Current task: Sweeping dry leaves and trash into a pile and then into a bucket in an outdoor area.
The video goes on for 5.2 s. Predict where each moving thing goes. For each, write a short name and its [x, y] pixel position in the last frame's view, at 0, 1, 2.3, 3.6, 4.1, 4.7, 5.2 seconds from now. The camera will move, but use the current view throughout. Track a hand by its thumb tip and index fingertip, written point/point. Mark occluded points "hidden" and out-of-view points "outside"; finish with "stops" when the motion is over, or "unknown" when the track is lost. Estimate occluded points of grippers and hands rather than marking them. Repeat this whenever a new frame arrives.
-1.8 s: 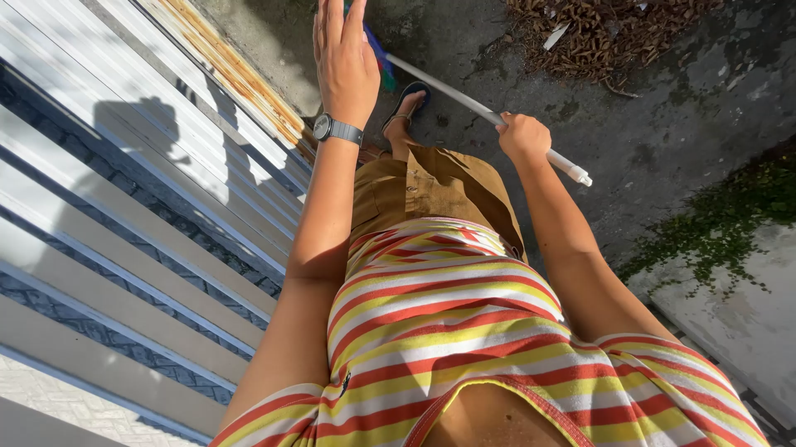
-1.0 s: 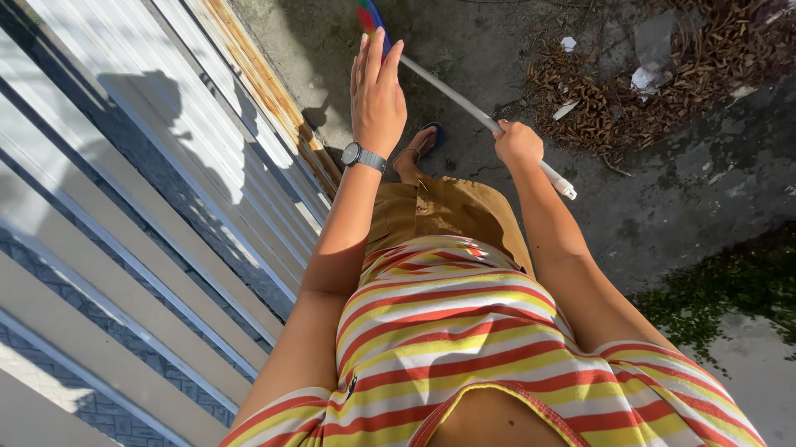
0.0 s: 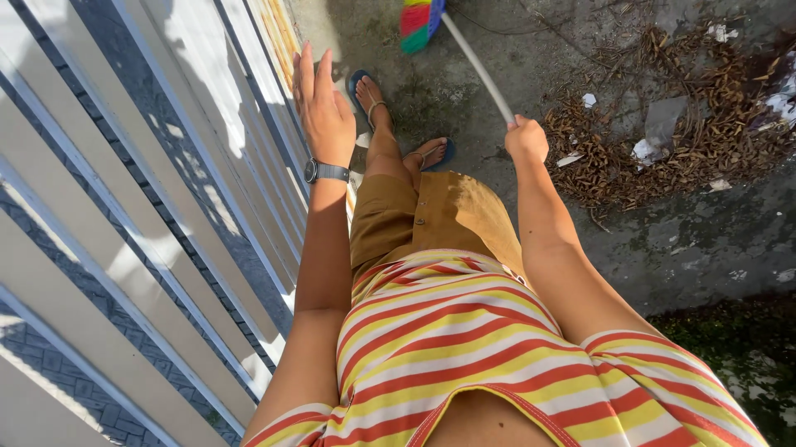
broom with multicolored bristles: [473, 60] outside outside outside outside [617, 7] [609, 45]
left hand: [331, 92]/[327, 49] outside outside outside outside outside outside
right hand: [512, 125]/[517, 118] [474, 53]/[479, 48] outside outside outside [564, 62]/[570, 70] [557, 71]/[562, 81]

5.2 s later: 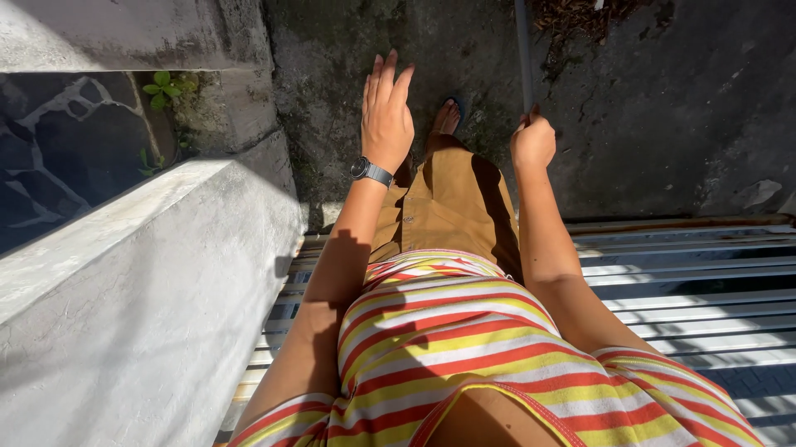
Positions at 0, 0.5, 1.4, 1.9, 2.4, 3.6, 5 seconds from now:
broom with multicolored bristles: [524, 56] [395, 91] outside outside [417, 16] outside outside
left hand: [400, 96]/[409, 65] [380, 85]/[384, 50] outside outside outside outside outside
right hand: [526, 117]/[535, 107] [426, 108]/[428, 98] [451, 16]/[456, 10] [479, 32]/[483, 25] [459, 37]/[462, 31] outside outside

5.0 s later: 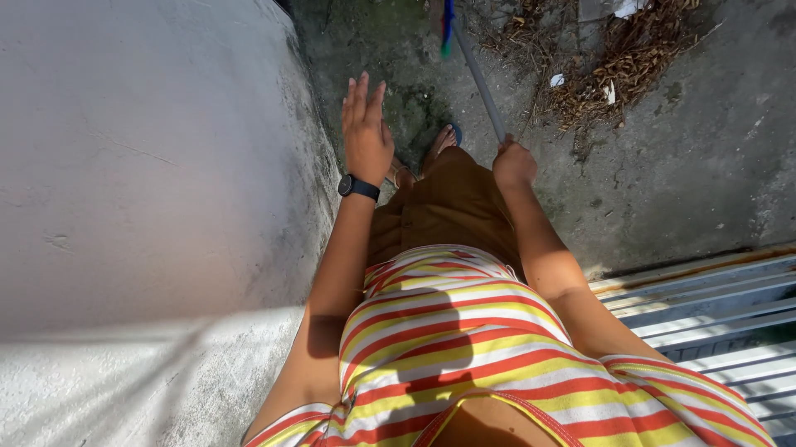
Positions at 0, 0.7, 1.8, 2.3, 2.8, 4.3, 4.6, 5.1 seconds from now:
broom with multicolored bristles: [479, 82] [457, 52] [506, 45] [542, 9] outside outside outside outside
left hand: [378, 119]/[382, 83] [384, 106]/[390, 66] outside outside outside outside outside outside
right hand: [501, 145]/[503, 142] [484, 116]/[488, 107] [555, 90]/[557, 87] [582, 71]/[585, 70] [596, 75]/[600, 77] outside outside/[523, 8] [512, 24]/[519, 31]

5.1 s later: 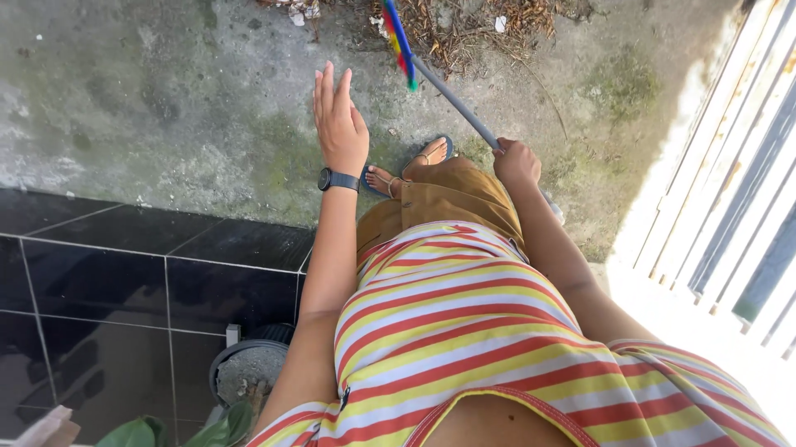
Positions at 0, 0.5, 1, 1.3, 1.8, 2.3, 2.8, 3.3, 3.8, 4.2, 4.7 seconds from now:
broom with multicolored bristles: [458, 104] [481, 101] [502, 92] [572, 80] [569, 134] [550, 98] [540, 81] [618, 206] [590, 171] [589, 180] [609, 205]
left hand: [348, 107]/[347, 70] [390, 51]/[397, 14] outside outside outside outside outside [597, 78]/[625, 70] [603, 119]/[626, 115] [595, 123]/[618, 119] [591, 110]/[617, 102]
right hand: [496, 151]/[500, 141] [514, 135]/[514, 129] [535, 129]/[537, 121] [607, 125]/[613, 119] [552, 175]/[554, 183] [530, 156]/[530, 160] [523, 122]/[516, 129] [594, 229]/[589, 237] [570, 226]/[569, 230] [563, 201]/[569, 204] [585, 228]/[587, 234]

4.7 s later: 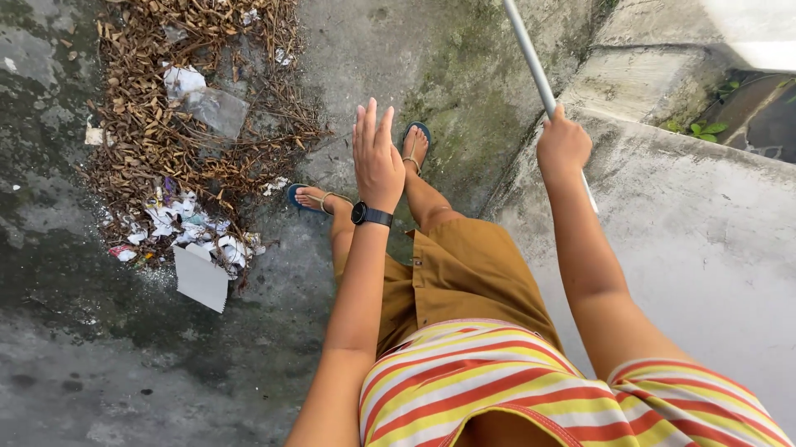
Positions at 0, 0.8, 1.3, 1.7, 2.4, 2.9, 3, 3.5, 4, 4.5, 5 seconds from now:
broom with multicolored bristles: [535, 65] [584, 100] [564, 112] [626, 55] [613, 98] [605, 121] [620, 129] [506, 155] [500, 95] [480, 200] [441, 222]
left hand: [387, 141]/[388, 108] [428, 133]/[445, 108] [493, 111]/[522, 88] [532, 87]/[563, 61] [550, 61]/[582, 33] [544, 63]/[573, 35] [543, 65]/[570, 36] [531, 96]/[562, 68] [464, 145]/[483, 114] [361, 199]/[376, 174] [429, 232]/[450, 217]
right hand: [547, 119]/[558, 112] [585, 150]/[593, 144] [587, 181]/[593, 171] [619, 93]/[620, 96] [636, 157]/[638, 150] [622, 187]/[624, 182] [627, 192]/[633, 186] [529, 195]/[529, 187] [505, 150]/[510, 135] [505, 273]/[511, 266] [459, 288]/[464, 280]

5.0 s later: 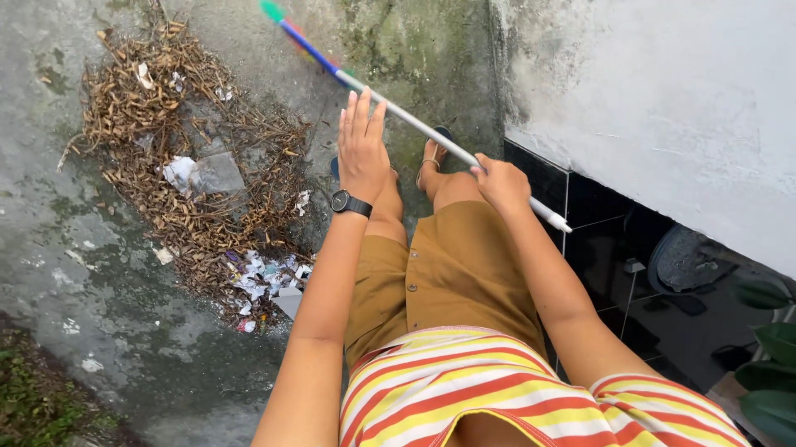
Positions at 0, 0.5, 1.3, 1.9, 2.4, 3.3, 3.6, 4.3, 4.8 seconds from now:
broom with multicolored bristles: [410, 119] [488, 94] [453, 133] [469, 147] [535, 137] [483, 123] [387, 132] [385, 108] [345, 93]
left hand: [375, 131]/[381, 99] [442, 118]/[455, 84] [457, 138]/[445, 104] [440, 147]/[441, 119] [464, 148]/[476, 116] [451, 154]/[456, 119] [430, 164]/[431, 134] [371, 180]/[363, 154] [273, 222]/[257, 197]
right hand: [473, 168]/[477, 158] [516, 165]/[525, 159] [513, 177]/[514, 165] [536, 193]/[536, 179] [584, 193]/[588, 181] [539, 182]/[539, 167] [476, 184]/[478, 176] [443, 144]/[447, 134] [416, 128]/[415, 111]

